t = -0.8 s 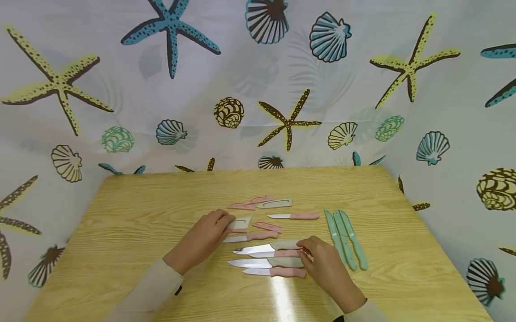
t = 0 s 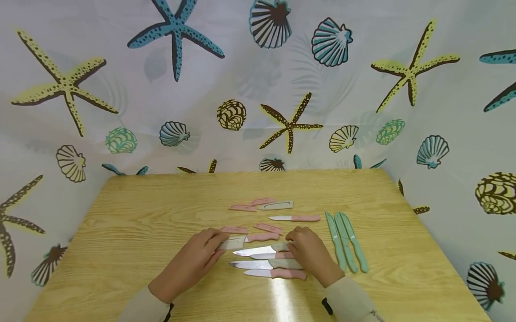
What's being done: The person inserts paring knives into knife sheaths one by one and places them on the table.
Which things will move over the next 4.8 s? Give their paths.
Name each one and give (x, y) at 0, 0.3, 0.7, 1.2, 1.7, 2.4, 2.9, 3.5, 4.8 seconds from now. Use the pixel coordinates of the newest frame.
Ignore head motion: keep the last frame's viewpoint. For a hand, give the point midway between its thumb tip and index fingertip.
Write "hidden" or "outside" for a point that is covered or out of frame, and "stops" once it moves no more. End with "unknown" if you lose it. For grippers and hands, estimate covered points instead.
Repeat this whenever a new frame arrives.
beige knife sheath: (231, 243) (231, 243) (232, 244) (232, 243) (230, 239) (225, 234) (226, 234) (227, 232) (224, 229)
left hand: (231, 240) (231, 240) (232, 241) (232, 239) (230, 236) (225, 232) (226, 233) (227, 230) (224, 229)
right hand: (287, 239) (286, 240) (286, 242) (287, 242) (289, 239) (293, 251) stops

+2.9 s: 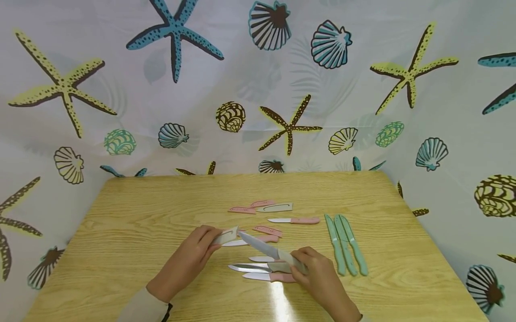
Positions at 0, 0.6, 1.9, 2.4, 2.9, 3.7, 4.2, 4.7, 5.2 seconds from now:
beige knife sheath: (225, 236) (226, 234) (223, 232) (228, 243) (235, 248) (248, 257) (252, 259) (303, 217) (356, 217)
beige-handled knife: (278, 254) (280, 250) (275, 250) (275, 257) (273, 257) (266, 259) (271, 263) (321, 239) (368, 239)
left hand: (225, 236) (226, 233) (223, 232) (226, 238) (232, 242) (242, 247) (248, 248) (240, 232) (237, 234)
right hand: (291, 257) (294, 254) (290, 255) (292, 256) (287, 256) (276, 256) (277, 264) (329, 246) (369, 247)

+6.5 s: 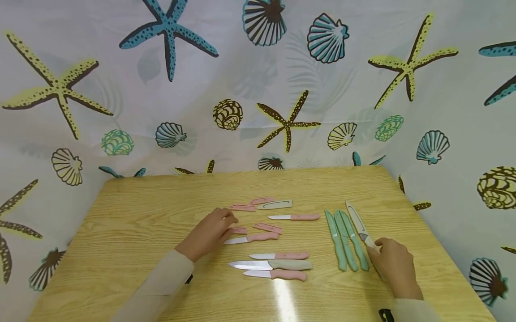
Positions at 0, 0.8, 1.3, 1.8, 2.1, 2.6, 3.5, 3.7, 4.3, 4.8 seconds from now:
pink knife sheath: (243, 207) (247, 207) (247, 207) (246, 208) (246, 203) (248, 210) (240, 238) (240, 244) (235, 247) (234, 249)
pink-handled paring knife: (275, 274) (275, 274) (275, 274) (275, 274) (275, 274) (275, 274) (274, 272) (275, 272) (282, 262) (277, 258)
left hand: (238, 223) (245, 206) (245, 208) (243, 207) (242, 204) (245, 210) (237, 233) (237, 240) (230, 241) (233, 243)
right hand: (367, 243) (330, 254) (326, 260) (319, 262) (313, 263) (297, 265) (283, 270) (282, 271) (292, 266) (289, 260)

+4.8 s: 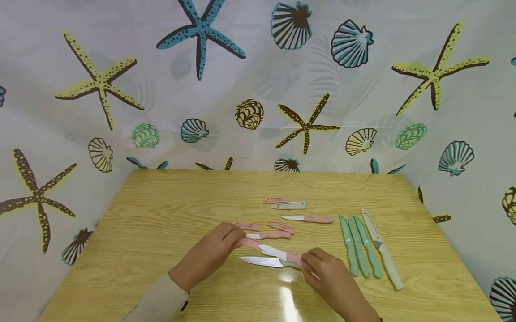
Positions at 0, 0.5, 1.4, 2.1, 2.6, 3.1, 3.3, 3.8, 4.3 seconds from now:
pink knife sheath: (249, 242) (252, 242) (271, 255) (322, 227) (387, 219) (386, 229) (383, 228) stops
pink-handled paring knife: (289, 258) (292, 256) (288, 262) (340, 243) (399, 240) (397, 247) (395, 248) stops
left hand: (247, 238) (250, 237) (270, 250) (258, 217) (252, 220) stops
right hand: (301, 260) (303, 259) (300, 265) (346, 250) (398, 248) (398, 254) (395, 254) (393, 253) (392, 245)

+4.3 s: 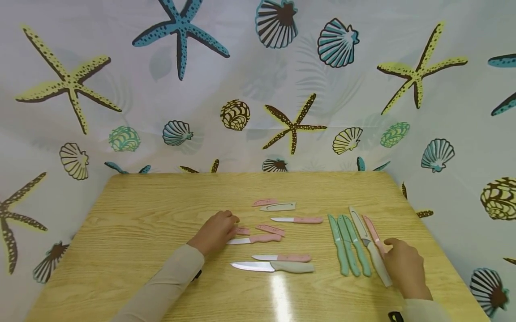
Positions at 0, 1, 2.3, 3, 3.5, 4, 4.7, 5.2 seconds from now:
pink knife sheath: (243, 232) (241, 230) (244, 230) (241, 239) (235, 252) stops
left hand: (241, 224) (240, 227) (243, 228) (239, 237) (234, 250) stops
right hand: (379, 242) (342, 257) (301, 246) (277, 238) (267, 234) (257, 232) stops

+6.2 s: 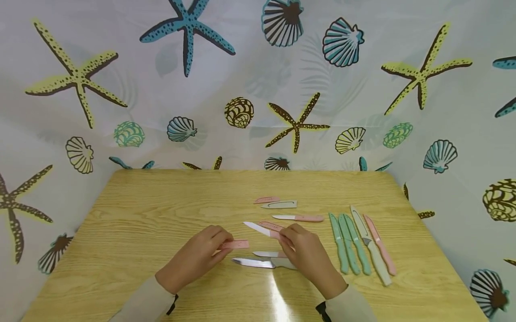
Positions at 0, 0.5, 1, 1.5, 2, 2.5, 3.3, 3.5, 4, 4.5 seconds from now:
pink knife sheath: (235, 244) (235, 244) (235, 243) (238, 248) (245, 249) (250, 252) (251, 253) (253, 247) (327, 221) (382, 221)
pink-handled paring knife: (273, 234) (277, 245) (278, 249) (279, 253) (273, 253) (266, 253) (272, 251) (273, 250) (345, 235) (394, 238)
left hand: (235, 244) (235, 243) (235, 243) (238, 245) (243, 247) (249, 249) (249, 249) (249, 240) stops
right hand: (280, 235) (283, 245) (285, 250) (287, 249) (279, 251) (274, 251) unknown

